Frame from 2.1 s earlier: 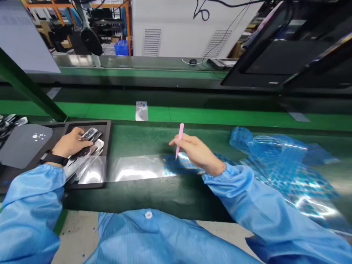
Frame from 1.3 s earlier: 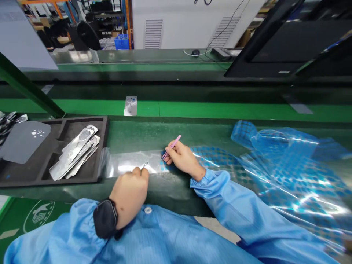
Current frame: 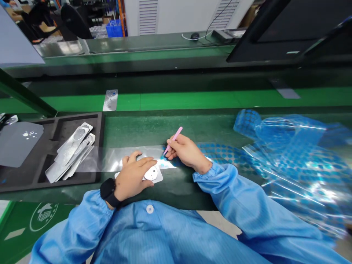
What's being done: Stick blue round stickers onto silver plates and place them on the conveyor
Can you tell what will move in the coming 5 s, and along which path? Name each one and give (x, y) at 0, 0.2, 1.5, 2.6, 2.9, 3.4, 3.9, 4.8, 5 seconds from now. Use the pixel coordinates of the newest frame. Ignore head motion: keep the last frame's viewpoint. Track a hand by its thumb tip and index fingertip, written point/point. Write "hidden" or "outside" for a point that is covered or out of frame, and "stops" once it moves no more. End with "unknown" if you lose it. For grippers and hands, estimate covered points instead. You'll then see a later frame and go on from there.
pink tweezers: (173, 141) (173, 141) (165, 144) (165, 145) (166, 147) (165, 147) (166, 147) (174, 163) (173, 164)
silver plate: (150, 170) (148, 172) (159, 178) (155, 179) (155, 179) (155, 180) (156, 180) stops
blue round sticker: (163, 157) (163, 157) (156, 162) (156, 164) (157, 164) (158, 164) (157, 163) hidden hidden
left hand: (150, 184)/(156, 163) (148, 184)/(154, 164) (143, 169)/(140, 158) (147, 171)/(155, 159) (146, 171)/(156, 160) (147, 171)/(156, 165) (148, 174)/(157, 168) (155, 175)/(158, 167) (155, 175)/(158, 167)
right hand: (165, 141)/(168, 145) (164, 142)/(168, 145) (156, 144)/(162, 147) (158, 148)/(161, 151) (158, 149)/(161, 151) (158, 150)/(161, 152) (159, 149)/(162, 151) (160, 163)/(162, 167) (160, 164)/(163, 168)

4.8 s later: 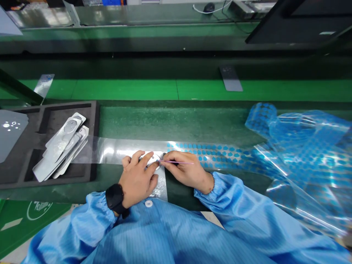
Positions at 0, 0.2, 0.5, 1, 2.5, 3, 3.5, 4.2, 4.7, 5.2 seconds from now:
pink tweezers: (177, 163) (177, 164) (175, 170) (176, 169) (166, 149) (147, 84) (169, 77) (191, 141) (181, 145) (179, 146)
silver plate: (158, 177) (158, 178) (157, 180) (158, 179) (154, 182) (134, 117) (102, 72) stops
silver plate: (231, 78) (231, 78) (231, 78) (231, 78) (231, 78) (231, 78) (173, 68) (136, 165) (147, 168) (149, 176)
blue round sticker: hidden hidden hidden hidden (157, 161) (142, 103) hidden hidden hidden hidden
left hand: (155, 174)/(158, 164) (156, 174)/(158, 165) (156, 174)/(158, 164) (157, 174)/(158, 163) (156, 184)/(149, 167) (140, 166)/(137, 159) (134, 162)/(135, 156) (139, 149)/(130, 124) (143, 154)/(139, 137) (141, 162)/(139, 149)
right hand: (161, 162)/(164, 166) (162, 163)/(164, 167) (163, 167)/(162, 170) (163, 166)/(161, 169) (166, 152)/(160, 153) (143, 99)/(144, 96) (173, 83)/(175, 83) (179, 140)/(177, 147) (167, 151)/(170, 152) (168, 151)/(170, 153)

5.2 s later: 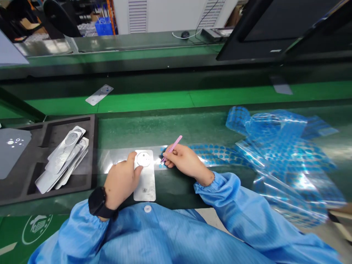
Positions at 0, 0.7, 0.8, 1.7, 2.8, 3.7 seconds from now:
pink tweezers: (172, 149) (172, 149) (173, 147) (162, 148) (169, 160) (167, 165)
blue round sticker: hidden (162, 164) (159, 164) (150, 164) stops
left hand: (138, 167)/(136, 155) (149, 176)/(146, 160) (150, 177)/(147, 160) (151, 177)/(148, 164) (149, 175)/(153, 168) (149, 175)/(152, 168)
right hand: (162, 154)/(164, 156) (159, 152)/(165, 157) (158, 150)/(165, 155) (152, 152)/(155, 157) (155, 161)/(156, 167) (155, 165)/(156, 170)

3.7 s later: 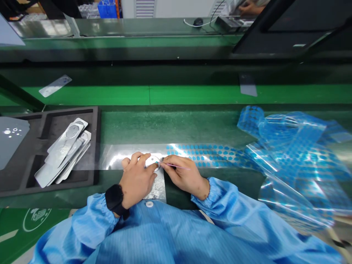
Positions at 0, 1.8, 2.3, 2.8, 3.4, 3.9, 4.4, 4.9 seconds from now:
pink tweezers: (173, 165) (193, 130) (181, 132) (180, 133) (177, 140) (175, 143) stops
silver plate: (156, 179) (81, 96) stops
silver plate: hidden hidden hidden (126, 164) (156, 181) (155, 176) (156, 175) (158, 176)
blue round sticker: (157, 164) (144, 81) stops
blue round sticker: hidden hidden hidden (167, 147) (162, 158) stops
right hand: (161, 164)/(161, 169) (184, 132)/(179, 137) (172, 135)/(173, 140) (170, 138)/(171, 141) (163, 144)/(167, 149) (163, 147)/(165, 152) stops

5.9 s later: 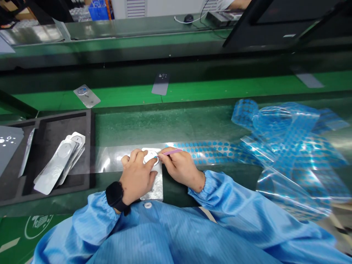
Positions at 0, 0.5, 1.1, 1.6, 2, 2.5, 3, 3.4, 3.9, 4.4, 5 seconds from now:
pink tweezers: (170, 153) (176, 148) (144, 112) (136, 99) (130, 92) (152, 122) (177, 137) (176, 136) stops
silver plate: (153, 176) (152, 177) (128, 151) (61, 87) stops
silver plate: (161, 84) (161, 84) (161, 84) (140, 83) (128, 83) (133, 133) (147, 172) stops
blue round sticker: (156, 158) (150, 144) (144, 129) hidden hidden hidden hidden hidden hidden hidden hidden
left hand: (153, 171)/(156, 161) (152, 171)/(153, 158) (143, 161)/(139, 155) (138, 162)/(140, 156) (134, 161)/(135, 155) (125, 137)/(110, 126) (141, 163)/(141, 145) (144, 166)/(148, 152) (145, 166)/(149, 154) (144, 167)/(148, 156) (143, 166)/(147, 157)
right hand: (159, 154)/(156, 159) (164, 150)/(163, 155) (140, 124)/(139, 122) unknown

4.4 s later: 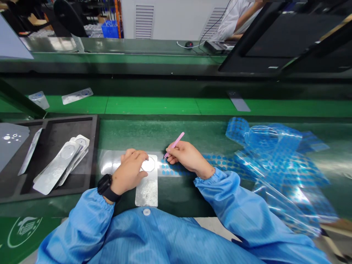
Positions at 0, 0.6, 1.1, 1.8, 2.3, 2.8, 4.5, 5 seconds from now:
pink tweezers: (174, 145) (173, 145) (173, 145) (162, 147) (162, 148) (162, 147) (149, 150) (166, 81)
silver plate: (146, 180) (148, 180) (147, 181) (147, 181) (147, 181) (148, 180) (149, 181) (133, 105)
silver plate: (238, 101) (238, 101) (238, 101) (238, 101) (238, 101) (238, 101) (238, 101) (204, 90)
blue round sticker: hidden (163, 160) (160, 163) (152, 164) (152, 164) (153, 164) hidden hidden
right hand: (163, 150)/(166, 154) (162, 151)/(165, 154) (158, 147)/(164, 155) (153, 152)/(155, 158) (153, 153)/(155, 158) (154, 154)/(155, 156) (154, 160)/(152, 158) (156, 95)/(164, 90)

